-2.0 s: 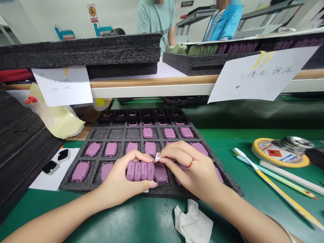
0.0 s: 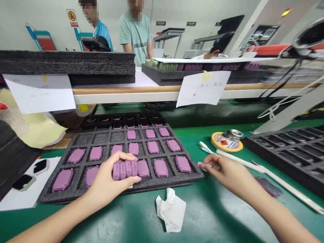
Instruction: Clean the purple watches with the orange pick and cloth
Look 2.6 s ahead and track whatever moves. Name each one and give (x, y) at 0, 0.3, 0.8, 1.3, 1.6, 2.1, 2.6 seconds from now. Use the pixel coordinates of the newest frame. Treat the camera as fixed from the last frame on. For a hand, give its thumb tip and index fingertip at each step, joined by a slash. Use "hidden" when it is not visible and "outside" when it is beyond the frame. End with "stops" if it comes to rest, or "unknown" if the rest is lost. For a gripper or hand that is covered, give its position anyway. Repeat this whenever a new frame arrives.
small folded white cloth: (200, 165) (207, 171) (207, 171) (207, 171) hidden hidden hidden
yellow and white toothbrush: (209, 150) (217, 157) (163, 164) (169, 157) (170, 155) (179, 149) (181, 147)
right hand: (199, 158)/(207, 164) (214, 154)/(217, 160) (161, 161)/(149, 151) (163, 156)/(153, 147) (164, 155)/(155, 146) (173, 150)/(163, 142) (177, 149)/(169, 142)

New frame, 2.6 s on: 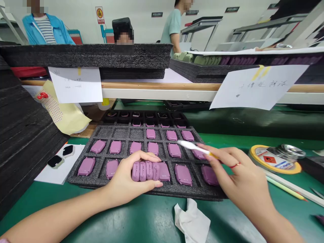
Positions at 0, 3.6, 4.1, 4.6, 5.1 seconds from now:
stack of purple watches: (146, 171) hidden hidden (145, 175) (158, 169)
yellow and white toothbrush: (210, 154) (257, 171) stops

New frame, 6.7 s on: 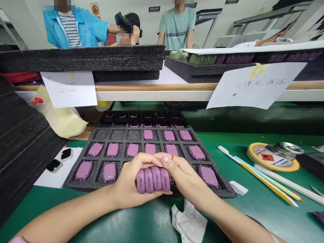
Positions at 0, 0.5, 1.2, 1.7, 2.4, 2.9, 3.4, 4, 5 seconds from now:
stack of purple watches: (153, 180) (152, 177) (160, 170) (159, 171) (154, 177) (163, 175) (163, 177) (165, 179) (159, 178)
left hand: (169, 192)/(160, 166) (171, 193)/(162, 165) (175, 195)/(174, 162) (172, 197)/(170, 169) (173, 193)/(167, 165) (173, 210)/(157, 140) (174, 198)/(168, 165) (175, 207)/(167, 161) (170, 183)/(164, 162)
right hand: (159, 154)/(145, 168) (159, 165)/(141, 149) (146, 183)/(159, 133) (147, 181)/(160, 132) (178, 150)/(157, 133) (144, 192)/(161, 127) (148, 190)/(164, 131) (150, 196)/(162, 137) (146, 186)/(161, 136)

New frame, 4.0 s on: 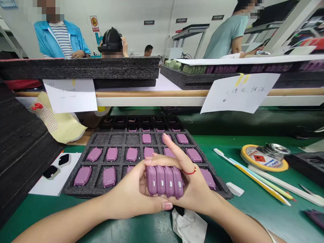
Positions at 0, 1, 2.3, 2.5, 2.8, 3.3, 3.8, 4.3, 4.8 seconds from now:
stack of purple watches: (165, 181) (159, 180) (153, 181) (155, 186) (159, 184) (160, 182) (155, 186) (154, 188) (155, 186)
left hand: (176, 208)/(166, 163) (170, 185)/(163, 165) (170, 195)/(160, 168) (170, 195)/(164, 170) (169, 201)/(169, 167) (180, 210)/(176, 172) (180, 214)/(171, 174) (171, 204)/(168, 178) (164, 166)/(168, 185)
right hand: (151, 199)/(161, 140) (147, 189)/(160, 139) (176, 152)/(160, 137) (162, 172)/(147, 145) (142, 201)/(151, 140) (146, 198)/(162, 138) (146, 203)/(157, 148) (158, 220)/(161, 143) (149, 192)/(140, 166)

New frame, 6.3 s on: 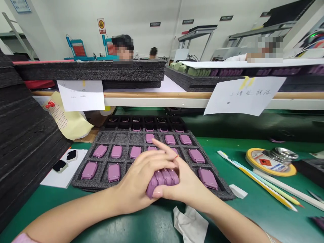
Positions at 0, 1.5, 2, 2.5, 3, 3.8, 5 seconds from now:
stack of purple watches: (162, 181) (162, 178) (154, 171) (157, 176) (157, 175) (158, 176) hidden
small folded white cloth: (238, 192) (238, 192) (237, 185) (236, 181) (167, 181) (165, 174) (225, 174)
left hand: (169, 189)/(176, 167) (183, 205)/(170, 170) (172, 188)/(158, 161) (173, 196)/(160, 165) (175, 195)/(161, 168) (176, 193)/(162, 169) unknown
right hand: (151, 194)/(151, 140) (150, 191)/(164, 136) (182, 174)/(173, 140) (231, 180)/(229, 180) (175, 176)/(172, 180) (176, 177)/(170, 180) (218, 141)/(220, 137)

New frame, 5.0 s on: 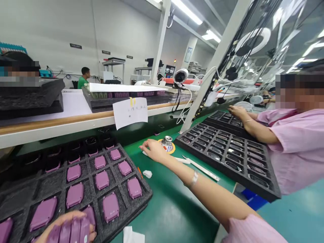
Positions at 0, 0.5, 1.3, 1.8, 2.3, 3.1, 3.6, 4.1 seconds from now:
stack of purple watches: hidden hidden (66, 240) (62, 240) (56, 239) outside outside (74, 233)
right hand: (139, 149)/(140, 144) (143, 134)/(146, 131) (155, 168)/(155, 164) outside/(75, 207) outside/(35, 190) outside/(49, 176) outside/(39, 185) (100, 153)/(98, 128)

